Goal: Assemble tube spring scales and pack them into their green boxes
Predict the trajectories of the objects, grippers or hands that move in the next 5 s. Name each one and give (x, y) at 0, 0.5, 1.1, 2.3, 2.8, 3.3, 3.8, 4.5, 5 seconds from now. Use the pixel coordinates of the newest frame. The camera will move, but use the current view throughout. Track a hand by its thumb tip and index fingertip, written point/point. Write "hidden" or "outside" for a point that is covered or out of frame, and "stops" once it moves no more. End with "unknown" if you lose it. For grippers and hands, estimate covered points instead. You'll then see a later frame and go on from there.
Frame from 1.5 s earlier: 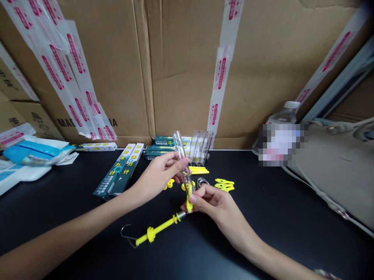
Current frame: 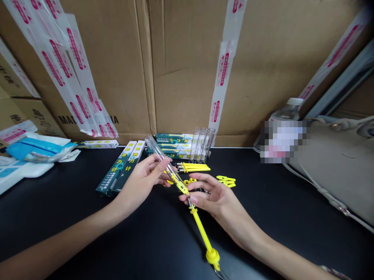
clear plastic tube: (162, 159) (167, 167) (165, 167) (158, 168) (154, 160) (152, 158) (147, 158) (145, 156) (147, 160)
yellow spring rod with hook: (198, 222) (194, 224) (195, 220) (179, 200) (177, 196) (178, 193) (168, 188) (168, 187) (167, 185)
left hand: (174, 159)/(172, 163) (178, 165)/(174, 170) (174, 162)/(171, 167) (163, 160)/(165, 164) (159, 157)/(163, 157) (156, 155)/(160, 156) (152, 153)/(154, 156) (152, 153)/(154, 156) (156, 159)/(157, 159)
right hand: (190, 196)/(191, 177) (188, 199)/(191, 180) (185, 194)/(188, 178) (181, 206)/(187, 176) (180, 202)/(179, 203) (181, 193)/(176, 199) (179, 204)/(176, 186) (175, 206)/(174, 194) (179, 210)/(172, 185)

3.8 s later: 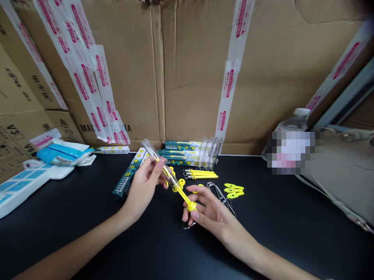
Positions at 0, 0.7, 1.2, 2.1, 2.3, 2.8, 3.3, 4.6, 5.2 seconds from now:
clear plastic tube: (161, 164) (159, 162) (161, 166) (170, 180) (171, 182) (172, 183) (174, 184) (176, 185) (169, 184)
yellow spring rod with hook: (181, 192) (179, 192) (179, 190) (176, 188) (177, 190) (178, 192) (180, 195) (181, 196) (172, 196)
left hand: (166, 160)/(167, 162) (166, 160)/(166, 162) (170, 165)/(169, 165) (174, 178)/(175, 178) (175, 180)/(176, 180) (178, 184)/(179, 183) (179, 190)/(183, 189) (182, 187)/(185, 189) (168, 181)/(174, 181)
right hand: (191, 208)/(187, 191) (186, 210)/(184, 198) (191, 213)/(183, 190) (187, 212)/(182, 220) (186, 210)/(185, 224) (186, 214)/(186, 227) (186, 216)/(191, 238) (189, 214)/(190, 240) (180, 227)/(180, 226)

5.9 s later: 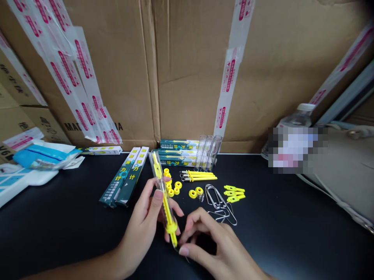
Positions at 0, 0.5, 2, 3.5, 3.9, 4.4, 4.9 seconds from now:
clear plastic tube: (162, 189) (153, 188) (171, 202) (181, 207) (179, 210) (177, 210) (173, 211)
yellow spring rod with hook: (167, 208) (154, 228) (167, 209) (171, 212) (168, 216) (166, 215) (164, 215)
yellow end cap: (168, 180) (168, 180) (209, 190) (213, 188) (209, 192) (206, 193) (204, 195)
left hand: (165, 187)/(168, 182) (155, 184)/(163, 182) (170, 211)/(168, 212) (176, 215)/(176, 212) (176, 217)/(176, 216) (175, 214)/(180, 206) (160, 197)/(171, 210)
right hand: (177, 248)/(186, 240) (188, 195)/(184, 193) (206, 191)/(209, 188) (215, 191)/(210, 181) (210, 194)/(206, 187) (206, 195)/(203, 189) (205, 197)/(202, 190)

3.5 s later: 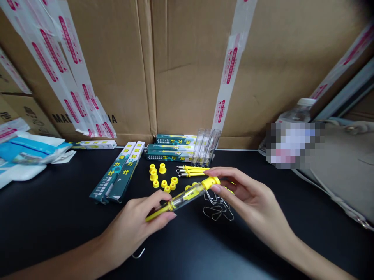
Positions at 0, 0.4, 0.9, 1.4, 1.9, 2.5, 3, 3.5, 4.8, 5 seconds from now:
clear plastic tube: (176, 203) (174, 206) (172, 206) (168, 207) (169, 206) (171, 206) (171, 207) (171, 209) (165, 205) (165, 205)
yellow spring rod with hook: (165, 208) (162, 212) (161, 211) (158, 211) (161, 208) (169, 207) (170, 207) (170, 209) (156, 207) (155, 209)
yellow end cap: (210, 183) (206, 187) (203, 188) (201, 191) (200, 192) (198, 192) (197, 194) (197, 198) (199, 190) (198, 193)
left hand: (171, 211)/(172, 207) (171, 213)/(171, 212) (170, 210)/(175, 202) (154, 193)/(166, 206) (171, 206)/(170, 201) (170, 204)/(169, 203) (170, 204)/(171, 203) (171, 206)/(171, 208) (138, 177)/(142, 220) (138, 177)/(142, 219)
right hand: (213, 186)/(207, 176) (207, 189)/(203, 181) (203, 190)/(200, 184) (201, 192)/(199, 186) (200, 196)/(199, 187) (202, 192)/(196, 187) (200, 195)/(199, 185) (199, 197)/(199, 194) (203, 193)/(196, 183) (200, 195)/(197, 186)

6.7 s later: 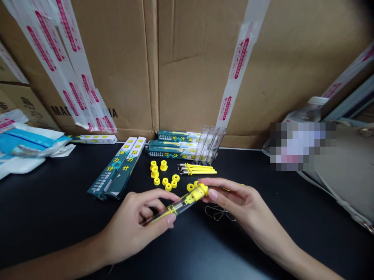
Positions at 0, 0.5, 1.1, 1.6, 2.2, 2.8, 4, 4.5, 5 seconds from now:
clear plastic tube: (171, 212) (171, 210) (174, 208) (173, 209) (173, 210) (173, 212) (163, 192) (164, 196) (163, 202)
yellow spring rod with hook: (164, 215) (166, 211) (169, 210) (168, 212) (165, 214) (164, 218) (160, 194) (160, 199) (156, 207)
yellow end cap: (200, 191) (201, 191) (203, 190) (200, 194) (201, 196) (201, 198) (188, 169) (189, 174) (195, 182)
yellow ring nut: (174, 184) (174, 184) (174, 184) (174, 184) (174, 184) (174, 184) hidden (199, 178) (207, 181)
left hand: (178, 215)/(180, 202) (176, 210)/(179, 198) (177, 212)/(179, 200) (176, 215)/(179, 203) (173, 216)/(181, 202) (173, 219)/(184, 200) (170, 194)/(170, 178) (173, 196)/(173, 182) (154, 190)/(170, 188)
right hand: (208, 192)/(199, 183) (208, 192)/(201, 185) (211, 189)/(204, 183) (207, 197)/(201, 189) (205, 199)/(200, 191) (207, 202)/(202, 191) (182, 187)/(177, 183) (198, 179)/(199, 177) (208, 184)/(203, 178)

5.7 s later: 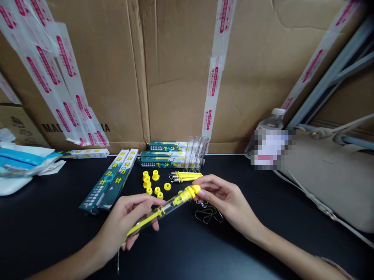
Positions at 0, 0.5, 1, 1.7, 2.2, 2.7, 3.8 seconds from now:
yellow spring rod with hook: (152, 217) (155, 220) (154, 219) (159, 215) (161, 216) (160, 212) (162, 212)
yellow end cap: (188, 194) (192, 200) (189, 198) (190, 199) (192, 202) (189, 194) (192, 197)
yellow ring nut: (196, 190) (198, 197) (197, 194) (197, 196) (199, 198) (195, 190) (199, 192)
left hand: (158, 198)/(166, 205) (163, 203)/(168, 211) (162, 201)/(168, 208) (167, 214)/(167, 211) (167, 216)/(170, 211) (168, 209)/(167, 207) (166, 210)/(163, 214)
right hand: (197, 192)/(194, 187) (199, 191)/(200, 205) (197, 199)/(196, 192) (196, 197)/(194, 195) (200, 194)/(198, 205) (197, 193)/(192, 185) (199, 196)/(198, 190)

